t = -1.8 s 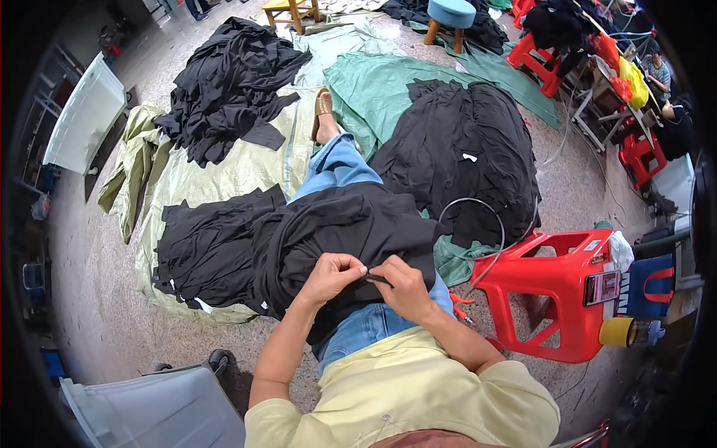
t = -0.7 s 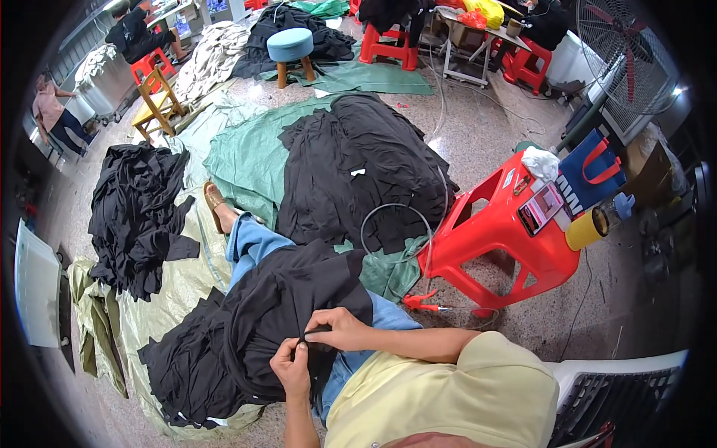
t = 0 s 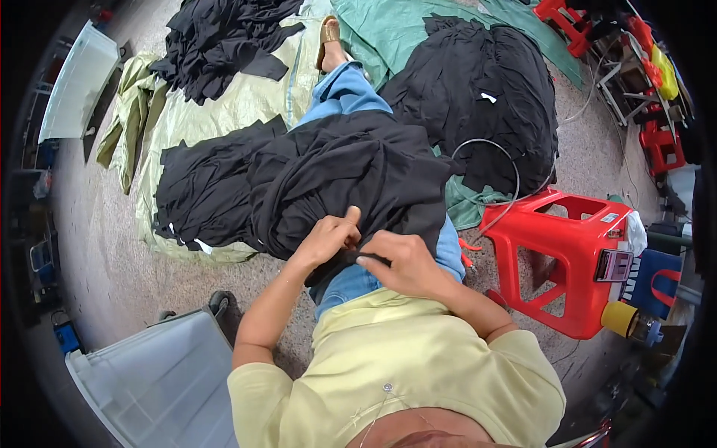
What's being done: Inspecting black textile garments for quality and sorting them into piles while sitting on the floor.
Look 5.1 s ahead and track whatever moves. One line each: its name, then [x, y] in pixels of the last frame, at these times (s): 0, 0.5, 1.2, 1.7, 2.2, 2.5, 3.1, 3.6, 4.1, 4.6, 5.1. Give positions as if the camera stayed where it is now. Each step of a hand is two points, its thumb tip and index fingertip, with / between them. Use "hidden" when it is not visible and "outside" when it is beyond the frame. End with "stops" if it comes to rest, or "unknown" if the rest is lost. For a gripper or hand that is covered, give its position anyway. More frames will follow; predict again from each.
black garment: [342, 193] [338, 193] [338, 193] [340, 192] [339, 192] [340, 194] [342, 193] [341, 195] [344, 190] [325, 190] [312, 198]
left hand: [362, 215]/[356, 240] [373, 236]/[357, 241] [370, 209]/[369, 214] [370, 222]/[371, 231] [370, 231]/[371, 230] [371, 234]/[370, 231] [372, 238]/[370, 234] [362, 211]/[354, 236] [378, 197]/[381, 202] [380, 202]/[381, 202] [386, 192]/[387, 193]
right hand: [365, 259]/[367, 251] [358, 271]/[354, 261] [384, 229]/[385, 220] [383, 230]/[382, 221] [382, 229]/[383, 221] [383, 227]/[385, 222] [378, 225]/[379, 229] [392, 241]/[391, 233] [390, 232]/[390, 224] [398, 226]/[397, 215] [396, 222]/[394, 214]

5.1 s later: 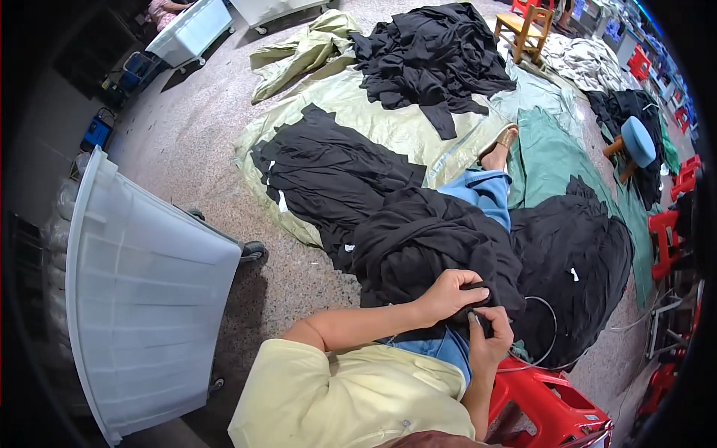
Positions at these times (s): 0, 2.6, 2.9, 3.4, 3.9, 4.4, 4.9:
black garment: [431, 255] [439, 267] [437, 266] [487, 349] [566, 173] [455, 69] hidden
black garment: hidden hidden hidden [490, 248] [490, 248] [467, 250] [476, 255]
left hand: [483, 293]/[482, 294] [450, 310]/[447, 311] [454, 308]/[450, 312] [441, 367]/[489, 301] [468, 108]/[492, 89] [444, 236]/[446, 224] [444, 284]/[453, 258]
right hand: [471, 318]/[477, 312] [458, 317]/[461, 315] [457, 310]/[456, 311] [527, 389]/[548, 376] [668, 224]/[673, 202] [498, 264]/[506, 250] [538, 304]/[541, 300]

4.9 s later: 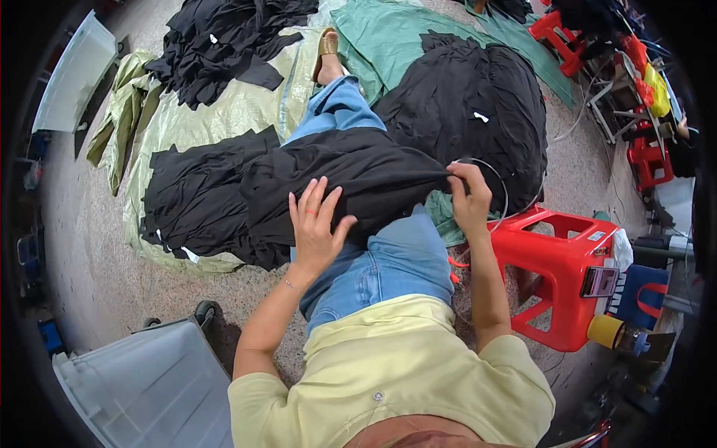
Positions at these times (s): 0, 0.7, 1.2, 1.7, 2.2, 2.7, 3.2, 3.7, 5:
black garment: [347, 181] [376, 243] [344, 195] [347, 189] [337, 196] [338, 197] [337, 197] [326, 199] [325, 207]
left hand: [348, 223]/[337, 195] [217, 273]/[218, 216] [343, 193]/[342, 189] [363, 202]/[359, 187] [347, 186]/[358, 192] [359, 198]/[360, 196] [350, 195]/[353, 196] [365, 198]/[364, 203] [362, 233]/[363, 232]
right hand: [455, 175]/[455, 170] [542, 150]/[555, 156] [394, 201]/[387, 181] [450, 162]/[445, 151] [382, 204]/[384, 200] [358, 240]/[372, 230] [374, 235]/[375, 228] [367, 243]/[362, 235] [373, 231]/[374, 226]

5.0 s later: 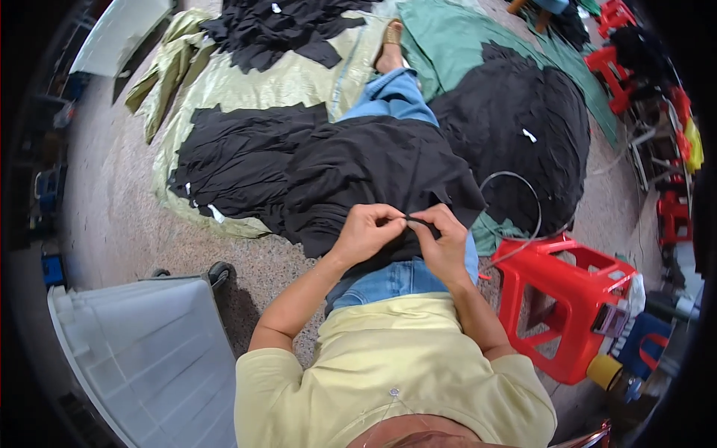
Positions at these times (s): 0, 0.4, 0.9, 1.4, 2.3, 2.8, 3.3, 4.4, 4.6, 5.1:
left hand: [403, 221]/[404, 221] [401, 221]/[404, 220] [402, 203]/[397, 230] [409, 214]/[406, 215] [406, 220]/[405, 224] [407, 231]/[395, 228] [400, 233]/[398, 231] [398, 229]/[400, 236] [393, 223]/[393, 232] [425, 215]/[413, 219]
right hand: [415, 222]/[418, 216] [414, 212]/[410, 215] [390, 245]/[396, 240] [415, 241]/[421, 232] [416, 235]/[418, 225] [417, 233]/[418, 225] [411, 229]/[410, 227] [404, 228]/[407, 231] [404, 234]/[406, 234] [402, 261]/[408, 249]

